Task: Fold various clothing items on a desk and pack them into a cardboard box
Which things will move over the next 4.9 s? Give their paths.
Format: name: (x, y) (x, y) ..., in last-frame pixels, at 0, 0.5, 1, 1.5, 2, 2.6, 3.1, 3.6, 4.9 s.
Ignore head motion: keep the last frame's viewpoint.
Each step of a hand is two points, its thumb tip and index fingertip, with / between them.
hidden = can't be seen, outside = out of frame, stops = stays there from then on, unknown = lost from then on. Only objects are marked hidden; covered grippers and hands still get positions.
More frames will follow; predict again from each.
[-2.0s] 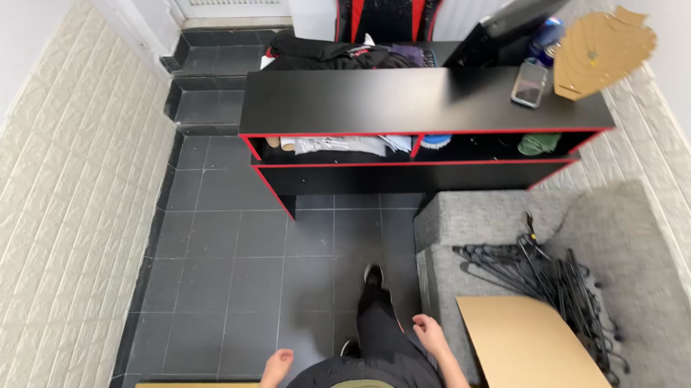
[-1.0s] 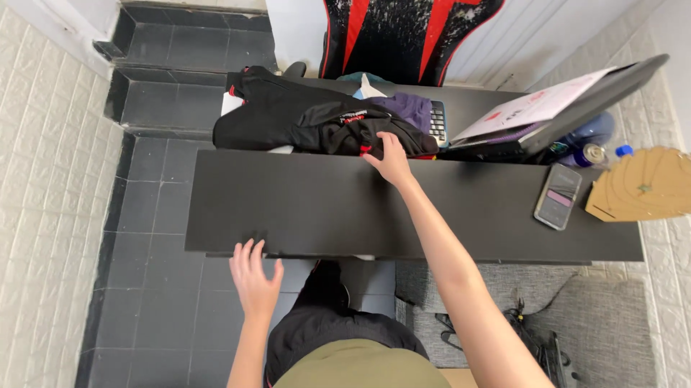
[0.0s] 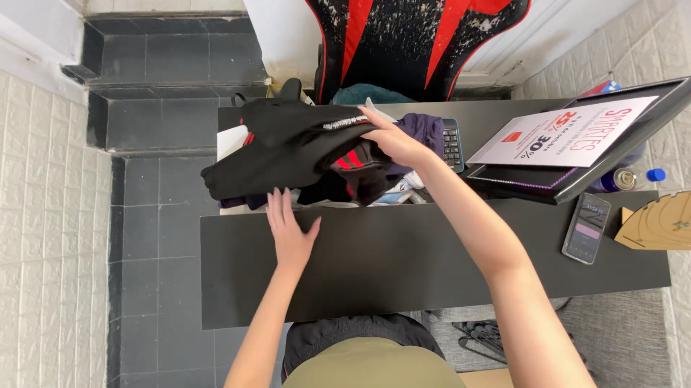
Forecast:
black jacket with red stripes: (308, 149) (401, 190) (392, 312) (310, 260) (334, 268) (345, 265) (342, 264) (345, 269) (337, 269)
left hand: (318, 217)/(287, 190) (341, 230)/(323, 196) (371, 363)/(375, 340) (221, 301)/(214, 294) (246, 295)/(240, 294) (294, 300)/(301, 279) (297, 306)/(273, 308) (284, 336)/(280, 320) (283, 324)/(272, 319)
right hand: (359, 132)/(358, 104) (451, 193)/(464, 148) (398, 371)/(413, 323) (342, 276)/(339, 242) (385, 273)/(394, 251) (315, 293)/(299, 269) (310, 292)/(306, 287) (322, 293)/(307, 288) (311, 302)/(300, 299)

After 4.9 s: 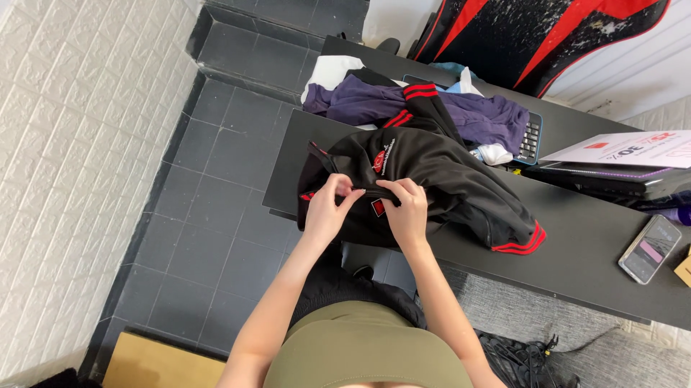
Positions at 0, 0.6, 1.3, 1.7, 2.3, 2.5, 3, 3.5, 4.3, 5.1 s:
black jacket with red stripes: (416, 175) (416, 177) (408, 181) (417, 188) (485, 241) (487, 283) outside outside outside outside
left hand: (363, 192)/(351, 188) (359, 197)/(343, 190) (317, 192)/(294, 184) (340, 217)/(308, 198) (440, 293)/(447, 214) (444, 314)/(493, 262) outside outside outside outside
right hand: (385, 194)/(379, 182) (388, 205)/(382, 193) (385, 217)/(418, 172) (407, 219)/(412, 205) (476, 294)/(486, 291) (472, 328)/(478, 325) outside outside outside outside

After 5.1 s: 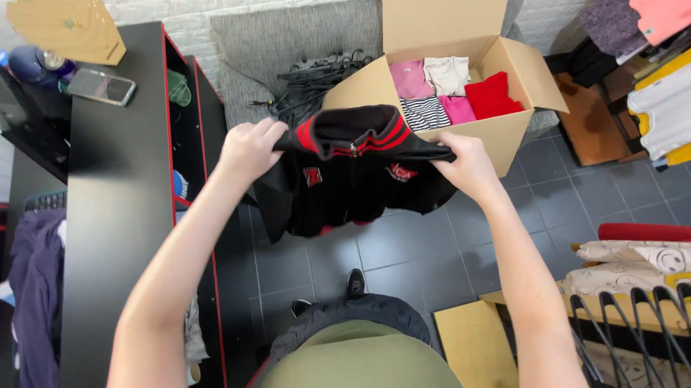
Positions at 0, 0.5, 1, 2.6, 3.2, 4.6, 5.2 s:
black jacket with red stripes: (356, 178) (341, 176) (330, 185) (59, 166) outside (87, 284) (82, 312)
left hand: (282, 145)/(282, 129) (240, 160)/(242, 162) (240, 184)/(256, 179) unknown
right hand: (427, 159)/(426, 147) (430, 159)/(439, 152) (420, 112)/(425, 107) (132, 36)/(105, 15) (99, 229)/(19, 229) (96, 214)/(70, 200) (110, 221)/(81, 206)

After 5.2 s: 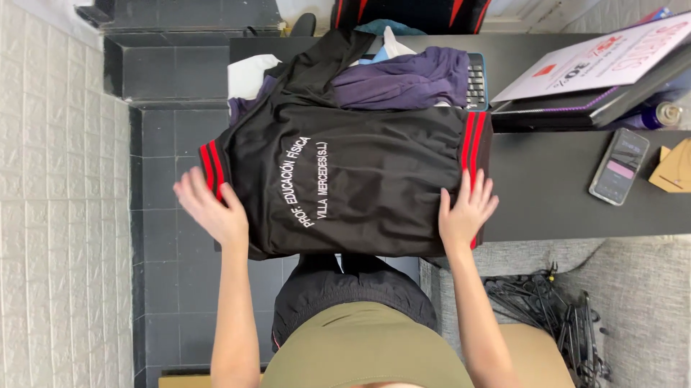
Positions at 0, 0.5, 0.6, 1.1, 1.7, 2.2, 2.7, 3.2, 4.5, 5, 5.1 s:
black jacket with red stripes: (351, 178) (364, 175) (362, 176) (358, 178) (359, 187) (352, 201) (350, 213) (351, 231) (355, 183) (345, 177) (344, 179)
left hand: (227, 183)/(199, 170) (270, 167)/(252, 146) (258, 169)/(243, 149) (254, 246)/(245, 250) (235, 257)/(229, 261) (236, 262)/(235, 255) (262, 301)/(260, 288) (258, 323)/(256, 310) (237, 206)/(213, 206) (289, 262)/(270, 258) (297, 266)/(282, 260)
right hand: (441, 187)/(464, 169) (447, 153)/(458, 131) (449, 156)/(460, 134) (477, 251)/(490, 250) (472, 253)/(476, 252) (491, 266)/(503, 264) (490, 274)/(491, 274) (478, 289)/(478, 280) (466, 193)/(473, 180) (340, 275)/(332, 268) (334, 279)/(328, 266)

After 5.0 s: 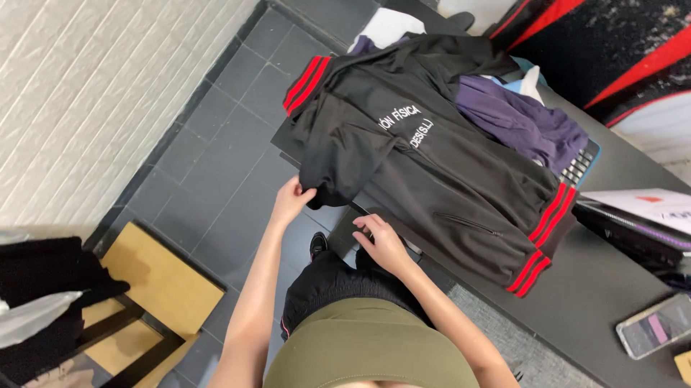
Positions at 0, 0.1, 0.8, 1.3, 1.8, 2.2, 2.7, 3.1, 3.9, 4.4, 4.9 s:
black jacket with red stripes: (416, 162) (416, 162) (428, 167) (443, 164) (444, 168) (442, 165) (431, 166) (430, 167) (438, 163) (425, 164) (437, 152)
left hand: (319, 196)/(305, 183) (326, 202)/(315, 191) (367, 148)/(379, 144) (360, 133)/(365, 128) (335, 129)/(332, 130) (307, 141)/(296, 146) (322, 155)/(350, 132) (310, 149)/(336, 144) (419, 56)/(411, 40) (440, 30)/(418, 35) outside
right hand: (357, 235)/(355, 224) (350, 234)/(352, 221) (449, 266)/(450, 246) (589, 263)/(557, 244) (558, 279)/(563, 273) (551, 281)/(568, 280) (503, 282)/(520, 252) (518, 294)/(520, 275) (538, 170)/(545, 165) (500, 154)/(500, 150) (535, 175)/(537, 157)

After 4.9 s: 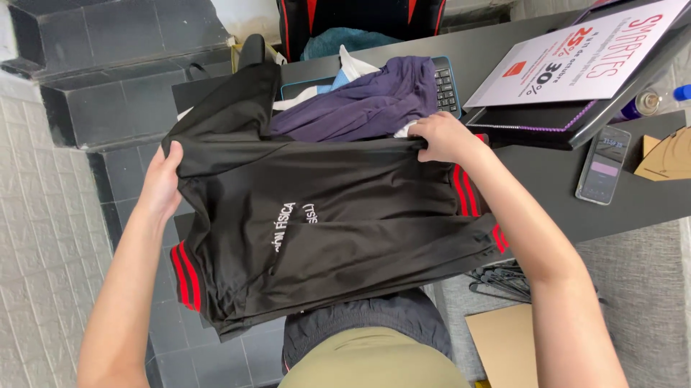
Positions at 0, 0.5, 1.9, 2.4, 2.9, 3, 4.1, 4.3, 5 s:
black jacket with red stripes: (335, 221) (342, 241) (326, 267) (338, 269) (351, 253) (352, 251) (355, 243) (353, 242) (391, 227)
left hand: (178, 138)/(182, 127) (201, 235)/(206, 223) (255, 316)/(252, 294) (254, 300)/(259, 275) (252, 230)/(251, 226) (250, 230)/(245, 224) (347, 283)/(344, 233) (360, 298)/(367, 247) (420, 266)/(416, 221)
right hand: (421, 154)/(410, 137) (448, 190)/(441, 177) (242, 190)/(232, 202) (451, 192)/(442, 157) (483, 206)/(488, 194) (486, 212)/(497, 196) (469, 209)/(504, 203) (469, 217)/(484, 215) (509, 204)/(531, 198)

